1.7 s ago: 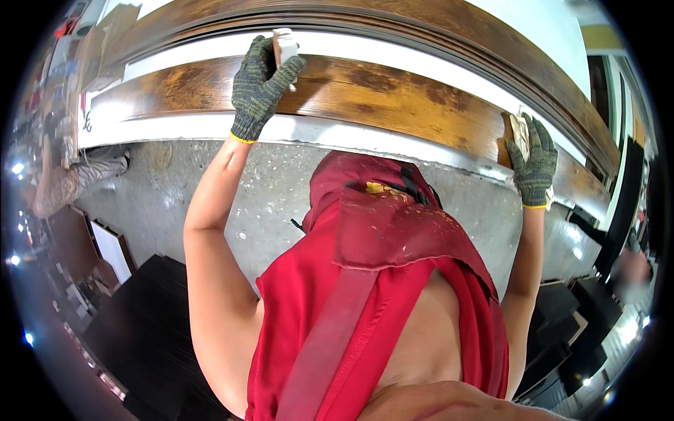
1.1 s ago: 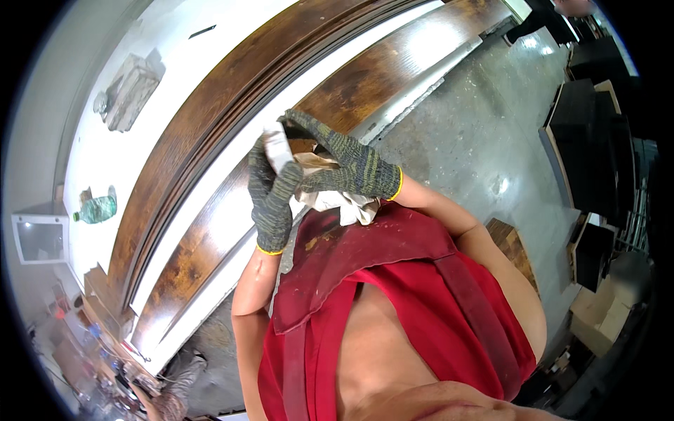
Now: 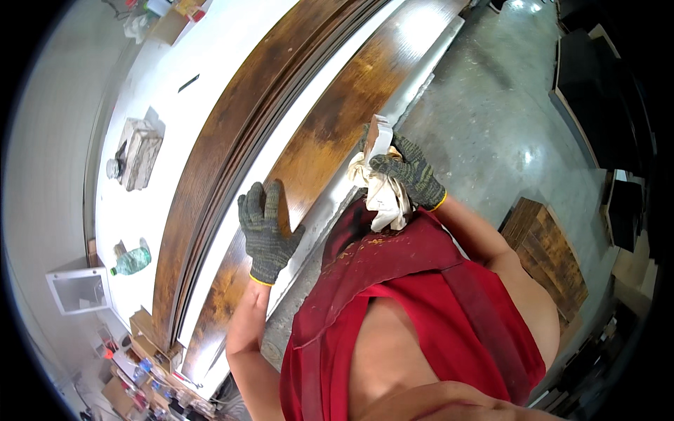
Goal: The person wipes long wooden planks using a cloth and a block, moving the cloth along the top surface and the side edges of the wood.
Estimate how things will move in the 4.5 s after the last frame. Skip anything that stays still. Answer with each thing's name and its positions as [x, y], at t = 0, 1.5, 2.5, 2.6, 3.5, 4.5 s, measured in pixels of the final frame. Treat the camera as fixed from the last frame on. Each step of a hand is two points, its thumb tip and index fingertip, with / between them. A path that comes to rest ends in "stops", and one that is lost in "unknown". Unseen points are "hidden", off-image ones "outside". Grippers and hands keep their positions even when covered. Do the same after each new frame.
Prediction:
white sanding block: [378, 138] [378, 157] [324, 179] [318, 176] [263, 83] [295, 45]
crumpled off-white cloth: [381, 192] [387, 205] [353, 220] [349, 217] [293, 134] [325, 93]
long brown wooden plank: [311, 147] [284, 159] [287, 148] [283, 145] [242, 97] [208, 156]
left hand: [299, 227]/[273, 185] [240, 186]/[242, 184] [229, 192]/[235, 173] [227, 192]/[234, 173] [201, 127]/[205, 112] [244, 153]/[213, 117]
right hand: [372, 162]/[370, 134] [382, 179]/[366, 156] [331, 205]/[319, 172] [326, 204]/[313, 167] [260, 90]/[258, 96] [295, 59]/[284, 71]

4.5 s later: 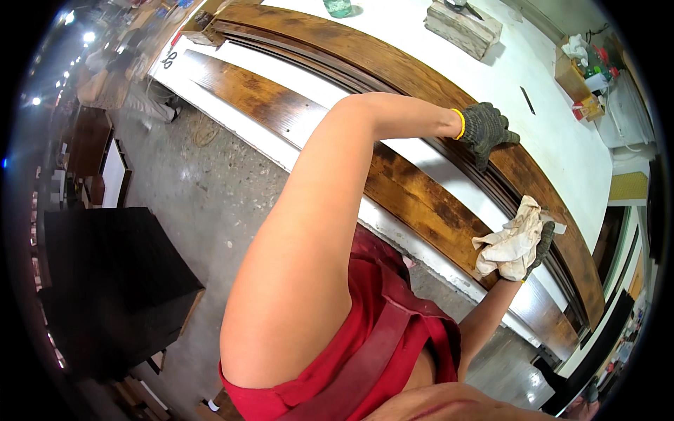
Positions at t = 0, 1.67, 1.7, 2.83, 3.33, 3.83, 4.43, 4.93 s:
white sanding block: [554, 224] [542, 271] [542, 268] [538, 251] [476, 200] [502, 184] [211, 56] [205, 67]
crumpled off-white cloth: [512, 242] [500, 263] [499, 262] [340, 108] [320, 102] [220, 56] [259, 83] [261, 83]
long brown wooden plank: [448, 97] [339, 45] stops
left hand: [480, 168]/[513, 139] [492, 268]/[511, 247] [491, 271]/[512, 250] [345, 116]/[336, 94] [324, 106]/[321, 84] [224, 57]/[225, 49] [256, 84]/[262, 71] [257, 87]/[264, 68]
right hand: [544, 223]/[533, 207] [530, 267]/[541, 263] [533, 266]/[544, 262] [523, 258]/[534, 249] [457, 208]/[479, 190] [490, 178]/[500, 177] [212, 66]/[212, 48] [205, 72]/[208, 57]

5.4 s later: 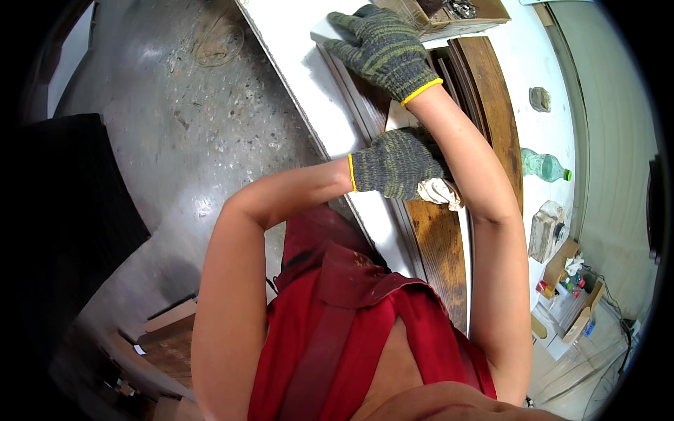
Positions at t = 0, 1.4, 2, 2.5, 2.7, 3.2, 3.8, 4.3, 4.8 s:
white sanding block: [329, 29] [441, 100] [435, 98] [438, 91] [444, 93] [436, 95] [437, 94] [422, 57] [402, 45]
crumpled off-white cloth: [438, 193] [377, 25] [336, 6] [268, 15] [363, 7] [336, 26] [275, 74] [392, 184] [388, 185]
left hand: [440, 190]/[456, 174] [382, 25]/[378, 10] [335, 10]/[324, 2] [288, 23]/[297, 12] [359, 19]/[346, 8] [352, 10]/outside [277, 75]/[263, 58] [381, 186]/[396, 161] [383, 189]/[397, 165]
right hand: [334, 38]/[350, 19] [433, 112]/[454, 95] [422, 109]/[442, 91] [429, 102]/[445, 85] [431, 104]/[449, 89] [422, 107]/[444, 89] [426, 103]/[449, 86] [413, 69]/[429, 48] [395, 53]/[412, 40]

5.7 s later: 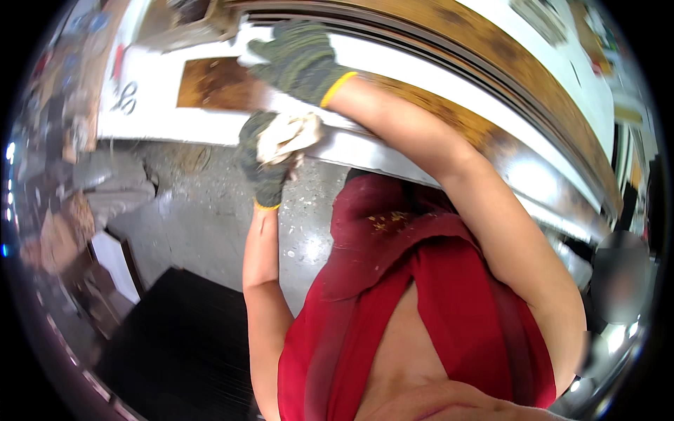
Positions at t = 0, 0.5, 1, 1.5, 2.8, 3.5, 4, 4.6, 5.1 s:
white sanding block: [252, 49] [435, 93] [527, 151] [557, 167] [596, 203] [604, 215] [610, 221] [612, 224] [614, 225]
crumpled off-white cloth: [286, 138] [301, 161] [338, 158] [417, 159] [482, 165] [554, 202] [567, 219] [576, 225] [559, 215]
left hand: [291, 139]/[277, 121] [306, 158]/[302, 138] [350, 154]/[342, 140] [425, 154]/[409, 136] [491, 167]/[478, 144] [559, 205]/[555, 185] [571, 219]/[568, 201] [576, 229]/[578, 211] [560, 217]/[562, 205]
right hand: [255, 68]/[255, 46] [429, 107]/[438, 83] [521, 156]/[534, 145] [546, 168]/[557, 159] [593, 203]/[597, 203] [602, 215]/[607, 213] [609, 222]/[610, 224] [613, 230]/[612, 232] [611, 226]/[614, 224]

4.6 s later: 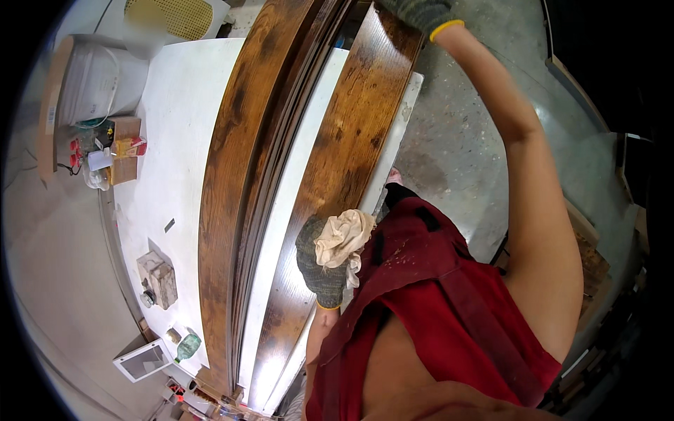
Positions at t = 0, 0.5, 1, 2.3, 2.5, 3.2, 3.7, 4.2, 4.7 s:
white sanding block: [355, 26] [363, 6] outside outside outside [419, 39] [412, 52] [404, 67] [403, 86]
crumpled off-white cloth: [343, 239] [340, 246] [340, 246] [331, 249] [332, 250] [326, 243] [327, 247] [298, 280] [285, 308]
left hand: [347, 244]/[324, 224] [340, 250]/[328, 235] [337, 246]/[324, 236] [332, 251]/[316, 240] [333, 250]/[316, 240] [328, 249]/[310, 237] [328, 251]/[309, 239] [306, 285]/[285, 279] [298, 311]/[277, 308]
right hand: outside [366, 21]/[359, 3] outside outside outside [420, 55]/[421, 26] [434, 6]/outside [410, 85]/[404, 62] [407, 104]/[408, 78]

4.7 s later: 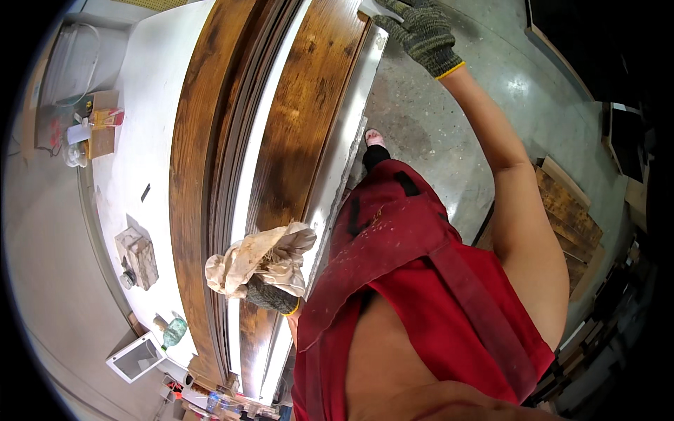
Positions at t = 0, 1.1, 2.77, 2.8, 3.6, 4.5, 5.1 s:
white sanding block: [375, 8] [359, 58] [303, 239] [305, 226] [298, 239] [275, 311] [276, 301]
crumpled off-white cloth: [263, 260] [268, 250] [257, 323] [259, 324] [279, 357] [299, 367] [307, 366]
left hand: [278, 263]/[254, 260] [280, 263]/[255, 261] [270, 324]/[252, 334] [271, 325]/[253, 335] [290, 354]/[272, 369] [306, 367]/[295, 375] [310, 365]/[302, 373]
right hand: [380, 23]/[380, 1] [364, 81]/[356, 46] [321, 246]/[300, 240] [323, 237]/[300, 234] [315, 245]/[291, 241] [288, 308]/[271, 316] [289, 298]/[271, 306]

